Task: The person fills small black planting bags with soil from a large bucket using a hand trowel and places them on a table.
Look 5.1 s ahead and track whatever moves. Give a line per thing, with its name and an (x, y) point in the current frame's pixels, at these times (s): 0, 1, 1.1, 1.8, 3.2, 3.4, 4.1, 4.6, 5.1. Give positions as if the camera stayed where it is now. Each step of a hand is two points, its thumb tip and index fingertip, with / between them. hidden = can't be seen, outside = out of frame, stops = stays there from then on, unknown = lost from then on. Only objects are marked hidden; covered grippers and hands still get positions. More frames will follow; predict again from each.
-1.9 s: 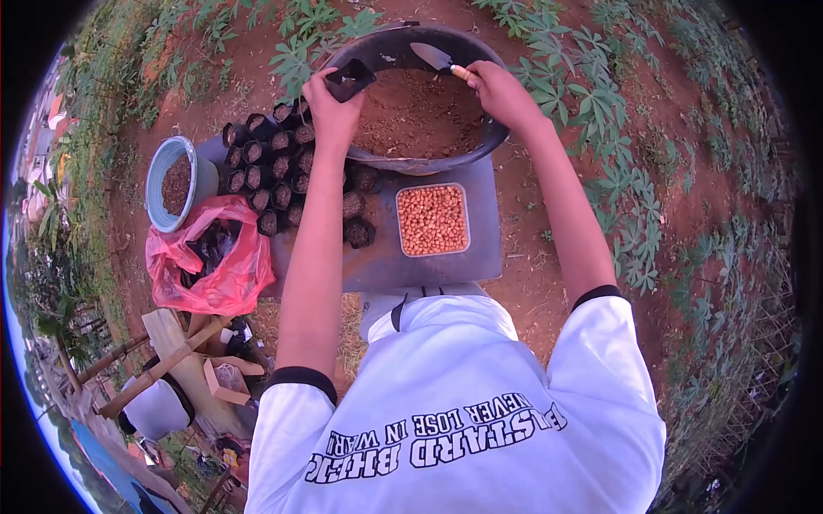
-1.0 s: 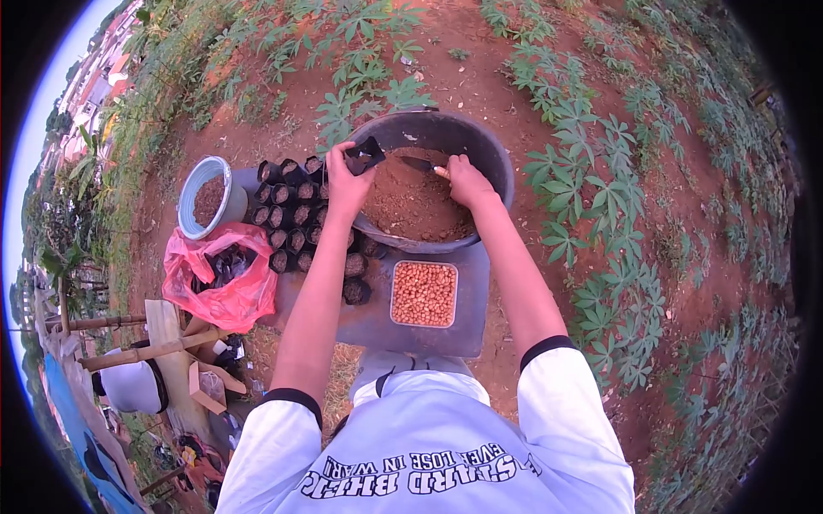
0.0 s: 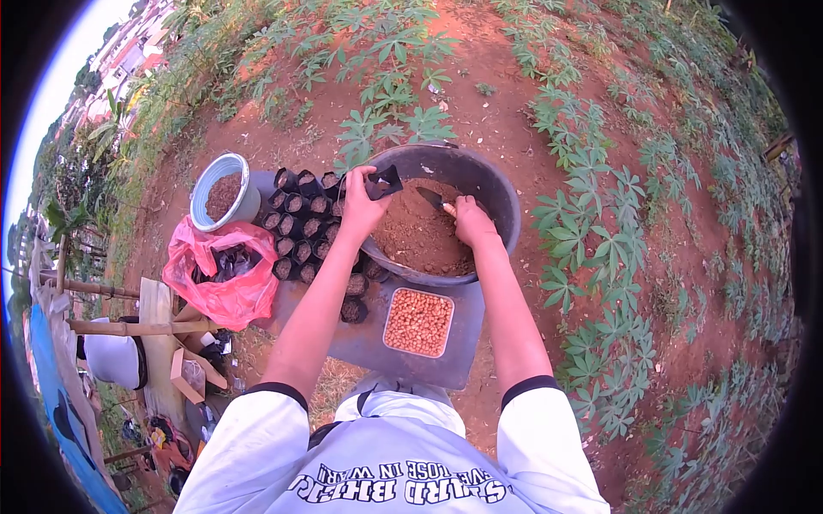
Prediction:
hand trowel with wooden handle: (440, 203) (440, 211) (439, 211) (438, 211) (442, 196) (456, 191) (431, 187) (405, 174) (445, 175)
right hand: (459, 223)/(460, 205) (463, 226)/(455, 215) (461, 223)/(456, 219) (459, 224)/(455, 221) (467, 211)/(461, 202) (479, 210)/(473, 198) (469, 199)/(455, 187) (445, 178)/(436, 172) (488, 187)/(476, 178)

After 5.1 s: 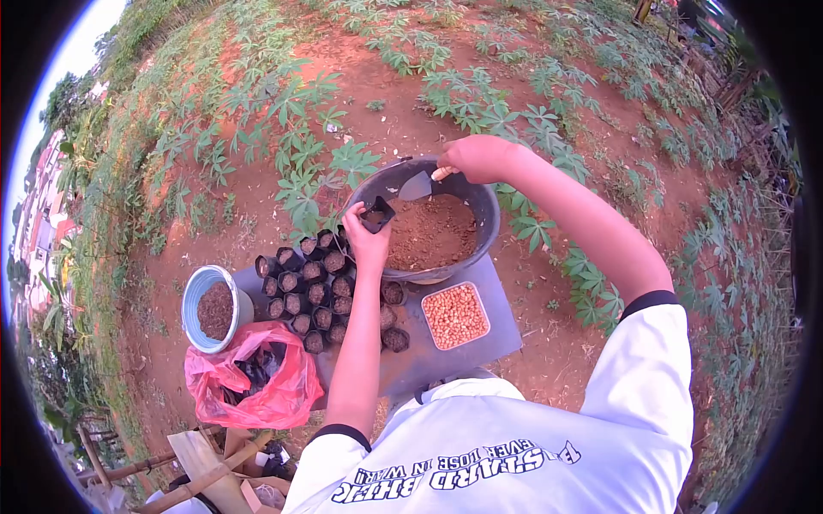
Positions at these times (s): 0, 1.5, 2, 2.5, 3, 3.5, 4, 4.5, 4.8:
small black planting bag: (375, 215) (359, 216) (366, 217) stops
hand trowel with wooden handle: (427, 180) (408, 215) (410, 210) (409, 214) stops
right hand: (465, 171)/(451, 170) (432, 215)/(422, 200) (435, 211)/(427, 199) (437, 211)/(426, 201) (435, 208)/(429, 203) (436, 213)/(427, 208) stops

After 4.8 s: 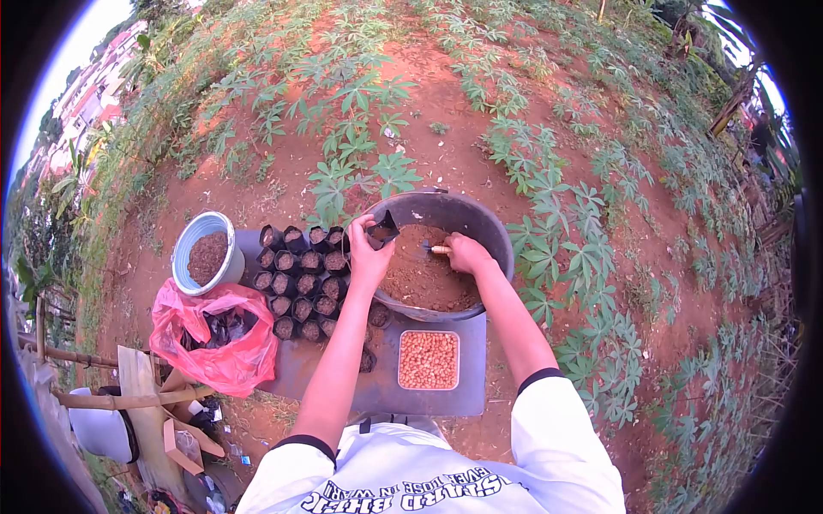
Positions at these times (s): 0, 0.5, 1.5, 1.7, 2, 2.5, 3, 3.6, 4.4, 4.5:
small black planting bag: (381, 231) (385, 232) (385, 231) (384, 230) (389, 231) (396, 238) (393, 243) (390, 240) stops
hand trowel with wooden handle: (430, 248) (429, 244) (438, 242) (438, 242) (456, 236) (449, 241) (432, 242) (418, 227) (422, 246) (419, 244)
left hand: (391, 240)/(371, 217) (391, 239)/(373, 215) (395, 240)/(376, 217) (395, 239)/(375, 217) (396, 241)/(376, 217) (405, 249)/(385, 221) (403, 256)/(387, 224) (402, 247)/(382, 219) (397, 245)/(381, 219) (396, 246)/(379, 220)
right hand: (452, 258)/(448, 249) (452, 250)/(449, 244) (459, 254)/(455, 246) (460, 253)/(456, 249) (479, 247)/(479, 241) (487, 250)/(481, 241) (465, 246)/(464, 243) (450, 235)/(452, 227) (452, 254)/(446, 240) (451, 248)/(444, 235)

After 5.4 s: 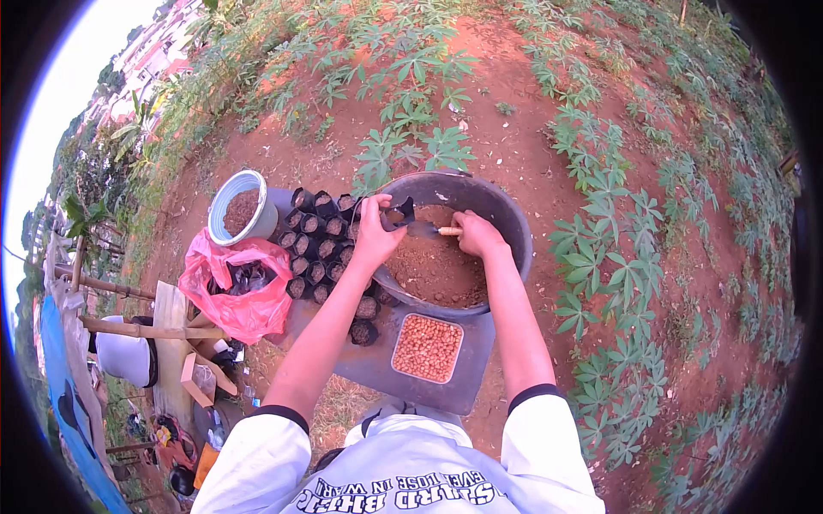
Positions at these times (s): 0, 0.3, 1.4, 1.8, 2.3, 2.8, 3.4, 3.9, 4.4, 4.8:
hand trowel with wooden handle: (435, 230) (435, 233) (435, 235) (436, 235) (435, 234) (437, 228) (434, 232) (436, 232) (450, 243) (468, 246)
right hand: (464, 236)/(457, 228) (465, 236)/(456, 230) (461, 241)/(452, 233) (463, 241)/(453, 234) (459, 239)/(454, 232) (462, 234)/(455, 227) (459, 236)/(451, 230) (460, 238)/(455, 231) (474, 259)/(472, 246) (494, 271)/(493, 252)

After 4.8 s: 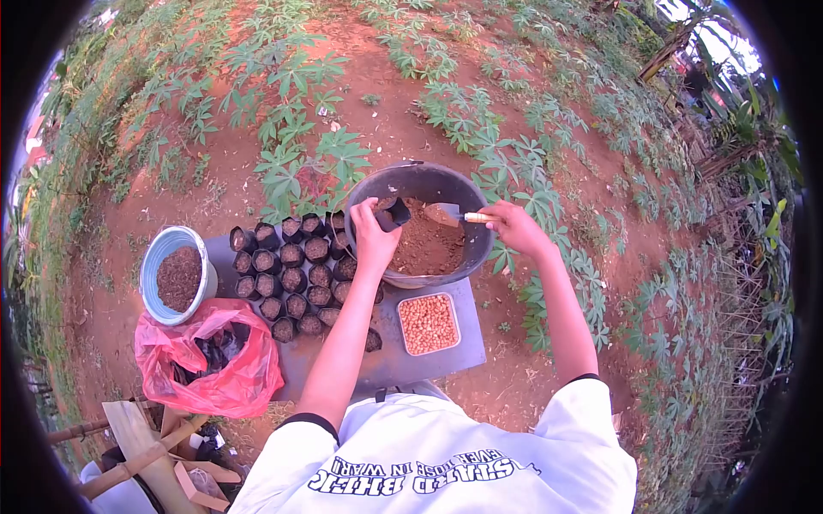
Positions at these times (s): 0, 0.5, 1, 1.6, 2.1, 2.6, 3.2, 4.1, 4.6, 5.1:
small black planting bag: (391, 215) (388, 216) (392, 220) (393, 216) (384, 213) (374, 211) (376, 209) (374, 210) stops
hand trowel with wooden handle: (459, 216) (433, 217) (413, 211) (464, 196) (423, 217) (404, 223) stops
left hand: (397, 223)/(375, 199) (399, 226)/(376, 200) (401, 226)/(379, 200) (399, 228)/(381, 201) (392, 220)/(372, 198) (382, 218)/(362, 198) (383, 217)/(363, 200) (383, 219)/(362, 201) (381, 216)/(362, 199) (376, 213)/(356, 198)
right hand: (489, 226)/(481, 214) (468, 223)/(458, 211) (443, 214)/(436, 205) (497, 204)/(490, 195) (452, 221)/(445, 212) (432, 218)/(425, 211) (429, 219)/(422, 213) (428, 217)/(422, 211) (431, 214)/(424, 207) (428, 220)/(420, 216)

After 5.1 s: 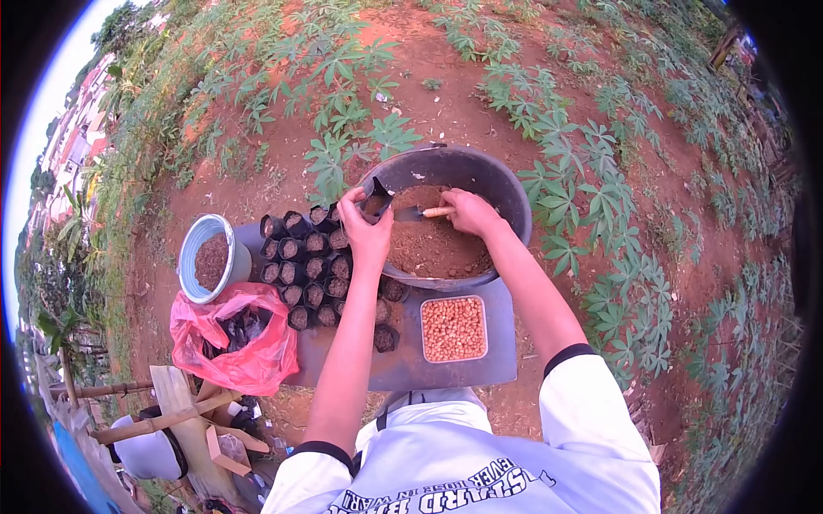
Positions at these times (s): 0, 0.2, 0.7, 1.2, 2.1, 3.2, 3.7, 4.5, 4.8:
hand trowel with wooden handle: (420, 213) (420, 214) (422, 215) (425, 212) (424, 216) (458, 172) (418, 187) (470, 185) (445, 224)
left hand: (384, 204)/(360, 187) (384, 204)/(360, 188) (387, 207)/(361, 190) (388, 207)/(361, 188) (390, 205)/(362, 188) (395, 208)/(364, 186) (402, 217)/(374, 185) stops
right hand: (454, 212)/(446, 207) (453, 214)/(445, 206) (455, 214)/(449, 207) (459, 209)/(455, 202) (454, 212)/(454, 206) (500, 166)/(499, 157) (454, 175)/(454, 162) (509, 192)/(510, 181) (470, 236)/(474, 224)

